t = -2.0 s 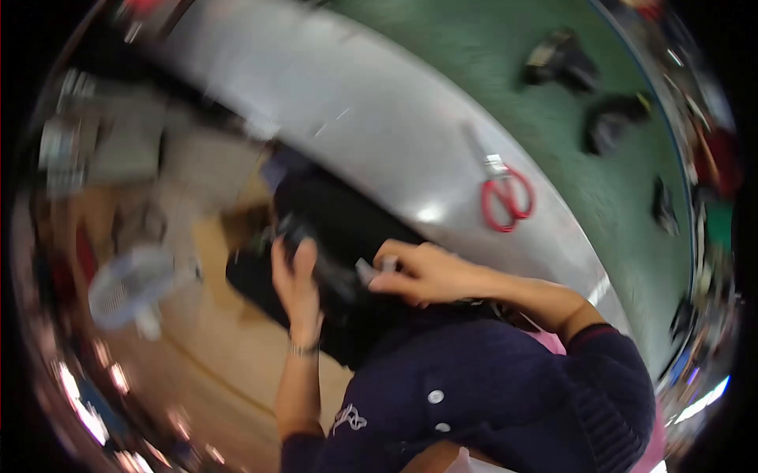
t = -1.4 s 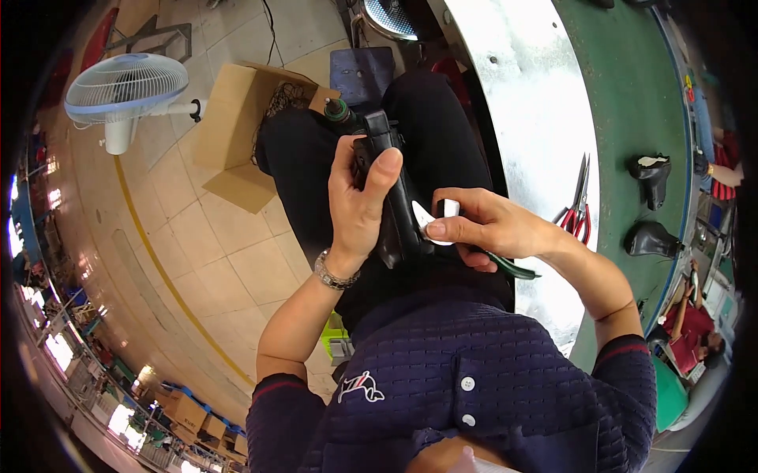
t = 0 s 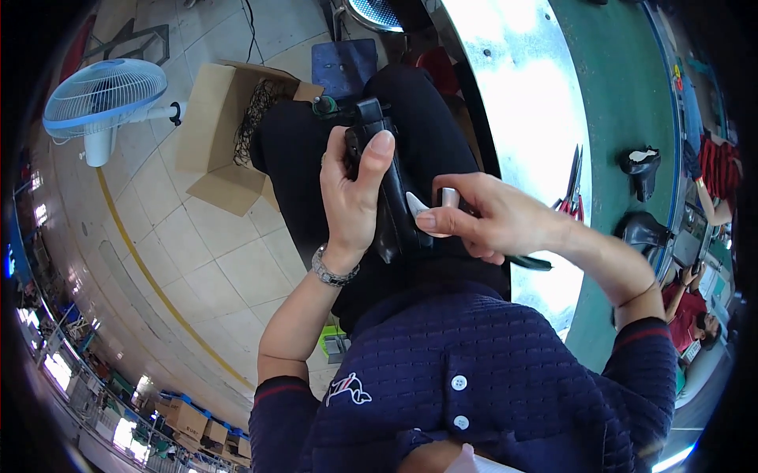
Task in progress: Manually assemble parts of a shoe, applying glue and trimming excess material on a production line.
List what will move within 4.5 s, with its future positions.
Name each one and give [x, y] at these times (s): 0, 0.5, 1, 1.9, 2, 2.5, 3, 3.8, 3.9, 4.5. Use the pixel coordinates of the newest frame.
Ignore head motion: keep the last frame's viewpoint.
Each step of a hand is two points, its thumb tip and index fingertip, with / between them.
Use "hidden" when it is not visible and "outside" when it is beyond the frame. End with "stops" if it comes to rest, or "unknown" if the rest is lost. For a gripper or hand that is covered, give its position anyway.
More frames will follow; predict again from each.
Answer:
black leather ankle boot: [388, 189] [390, 201] [382, 191] [456, 162] [448, 149] [445, 141] [426, 115] [511, 97] [505, 90] [550, 80]
green-handled lasting pliers: [456, 227] [463, 258] [446, 233] [556, 153] stops
left hand: [385, 135]/[377, 149] [376, 146]/[382, 151] [365, 145]/[369, 130] [478, 185]/[412, 138] [471, 181]/[409, 136] [463, 166]/[409, 126] [362, 121]/[439, 47] [507, 126]/[447, 21] [501, 115]/[447, 19] [538, 156]/[534, 45]
right hand: [421, 226]/[453, 232] [422, 222]/[437, 239] [411, 228]/[447, 202] [489, 190]/[516, 194] [481, 187]/[508, 188] [473, 169]/[500, 176] [459, 275]/[487, 148] [494, 210]/[547, 116] [494, 202]/[538, 110] [571, 120]/[610, 54]

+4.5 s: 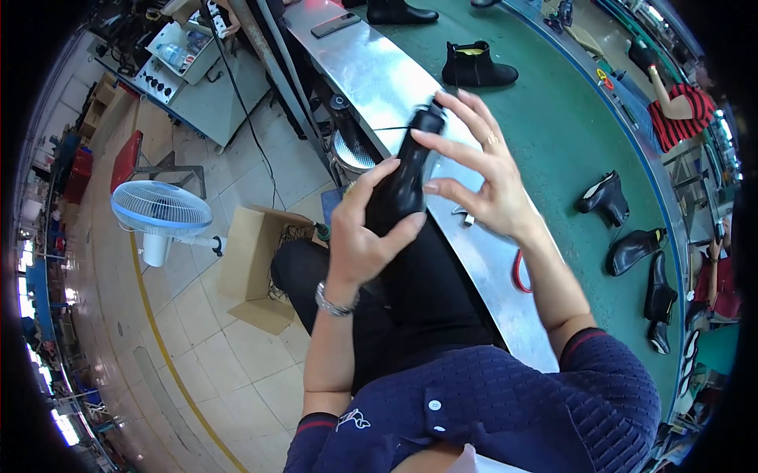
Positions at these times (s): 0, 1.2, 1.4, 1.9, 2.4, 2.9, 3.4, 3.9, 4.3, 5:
black leather ankle boot: [403, 177] [391, 184] [383, 164] [387, 192] [406, 180] [403, 188] [558, 138] [587, 183] [586, 174] [586, 174]
black leather ankle boot: [476, 67] [476, 67] [476, 67] [476, 67] [476, 67] [476, 67] [476, 67] [476, 67] [476, 67] [489, 80]
left hand: [416, 217]/[393, 164] [397, 196]/[390, 179] [405, 195]/[373, 168] [404, 247]/[365, 192] [417, 237]/[382, 179] [399, 249]/[375, 188] [484, 206]/[488, 161] [386, 259]/[385, 251] [394, 270]/[391, 260] [369, 291]/[363, 281]
right hand: [429, 190]/[421, 143] [414, 192]/[401, 171] [401, 172]/[384, 132] [403, 173]/[389, 137] [419, 161]/[405, 128] [411, 201]/[401, 136] [574, 149]/[584, 148] [618, 155]/[618, 160] [509, 119]/[515, 109] [458, 77]/[469, 67]

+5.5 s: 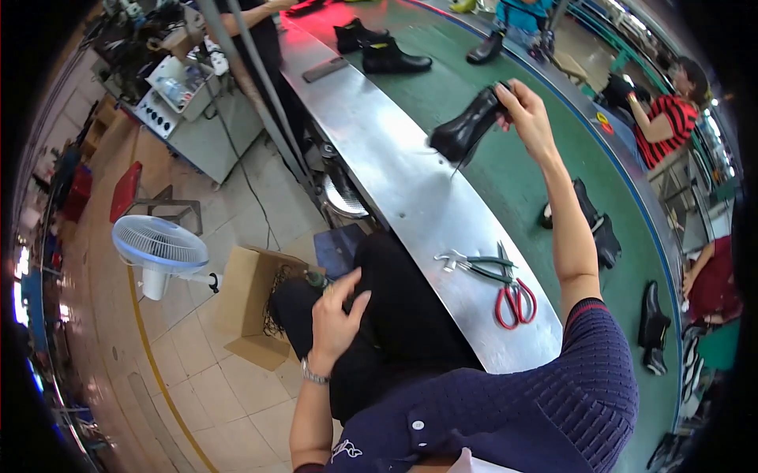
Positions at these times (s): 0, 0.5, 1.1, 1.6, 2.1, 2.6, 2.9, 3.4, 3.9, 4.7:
black leather ankle boot: [465, 128] [419, 253] [408, 274] [418, 279] [356, 283] [316, 311] [315, 324] [331, 314] [340, 305] [344, 313]
green-handled lasting pliers: [474, 264] [474, 264] [474, 264] [474, 264] [474, 264] [474, 264] [469, 263] [456, 264] [327, 275] [330, 275]
left hand: [369, 296]/[358, 272] [422, 292]/[389, 218] [401, 284]/[370, 230] [404, 293]/[377, 240] [362, 317]/[353, 283] [313, 319]/[310, 306] [316, 325]/[312, 312] [330, 307]/[324, 297] [300, 269]/[295, 255] [302, 271]/[300, 258]
right hand: [497, 88]/[501, 105] [418, 169]/[419, 194] [453, 310]/[441, 290] [460, 321]/[450, 272] [431, 266]/[422, 241] [437, 268]/[432, 254] [484, 279]/[481, 251] [452, 263]/[453, 255] [334, 284]/[335, 258] [350, 294]/[333, 259]

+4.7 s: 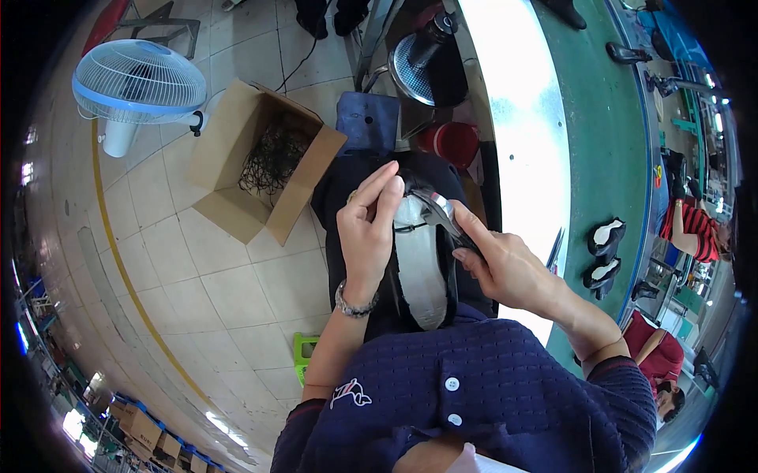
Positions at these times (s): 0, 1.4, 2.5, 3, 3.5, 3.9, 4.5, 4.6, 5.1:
black leather ankle boot: [422, 254] [404, 236] [410, 235] [400, 235] [400, 235] [445, 163] [448, 154] stops
green-handled lasting pliers: [450, 225] [539, 198] [538, 221] [538, 221] [538, 221] [536, 205] [547, 183] [538, 172] [532, 179]
red-handled scissors: [554, 254] [554, 254] [477, 304] [460, 291] [554, 259] [550, 265] stops
left hand: [398, 191]/[391, 166] [410, 151]/[411, 147] [396, 209]/[386, 194] [325, 351]/[327, 319] [360, 239]/[342, 200] [482, 169]/[470, 129] [463, 182]/[451, 114] [460, 189]/[454, 115] [460, 183]/[467, 140]
right hand: [460, 253]/[452, 197] [524, 206]/[543, 179] [499, 308]/[462, 307] [459, 283]/[453, 308] [543, 267]/[556, 262] [515, 212]/[534, 197] [519, 182]/[510, 132] [514, 179]/[500, 131] [525, 187]/[517, 147]

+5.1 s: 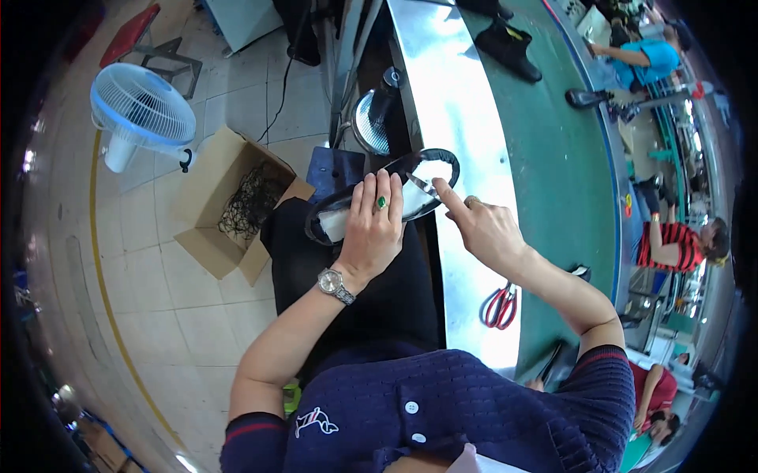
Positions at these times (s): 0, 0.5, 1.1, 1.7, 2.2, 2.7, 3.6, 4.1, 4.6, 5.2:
black leather ankle boot: [385, 196] [387, 193] [390, 195] [389, 194] [393, 192] [392, 197] [392, 192] [389, 195] [380, 213] [331, 260]
green-handled lasting pliers: [441, 196] [466, 141] [454, 168] [436, 176] [441, 212] [422, 218] [395, 191] [391, 181] [399, 183] [327, 316]
left hand: [394, 218]/[394, 175] [399, 209]/[397, 175] [394, 211]/[396, 177] [393, 210]/[394, 175] [383, 192]/[381, 162] [376, 220]/[373, 180] [379, 219]/[385, 199] [352, 226]/[349, 185] [346, 240]/[345, 190] [293, 281]/[295, 273]
right hand: [455, 215]/[442, 178] [446, 178]/[448, 133] [451, 178]/[455, 142] [443, 194]/[440, 149] [445, 224]/[431, 186] [433, 241]/[421, 202] [418, 214]/[411, 162] [400, 220]/[392, 167] [415, 204]/[409, 156] [365, 323]/[351, 273]

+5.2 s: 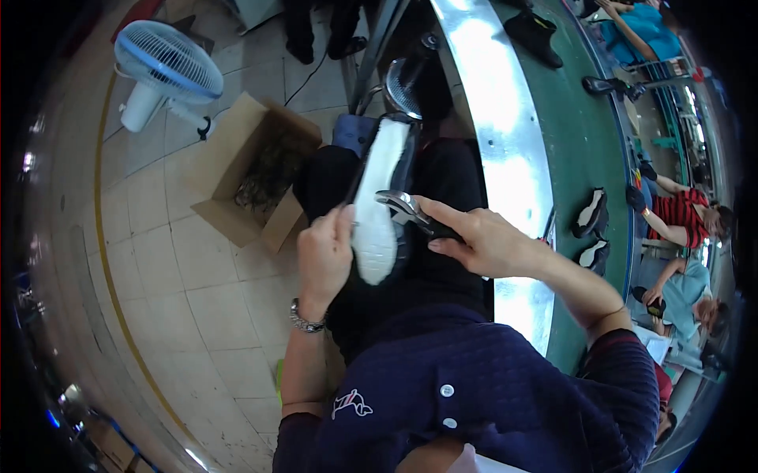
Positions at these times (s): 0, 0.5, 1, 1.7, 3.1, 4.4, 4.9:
black leather ankle boot: [381, 199] [388, 195] [401, 225] [398, 210] [400, 207] [394, 212] [405, 231]
green-handled lasting pliers: [420, 216] [400, 223] [386, 144] [405, 179] [391, 236] [456, 137] [495, 265]
left hand: [352, 210]/[349, 206] [335, 180]/[371, 180] [388, 194]/[375, 163] [401, 205]/[377, 163] [392, 251]/[374, 196] [402, 204]/[386, 182] [418, 294]/[373, 208]
right hand: [436, 248]/[419, 196] [434, 249]/[394, 208] [421, 186]/[378, 136] [433, 196]/[393, 156] [428, 238]/[374, 208] [459, 172]/[446, 130] [485, 269]/[476, 264]

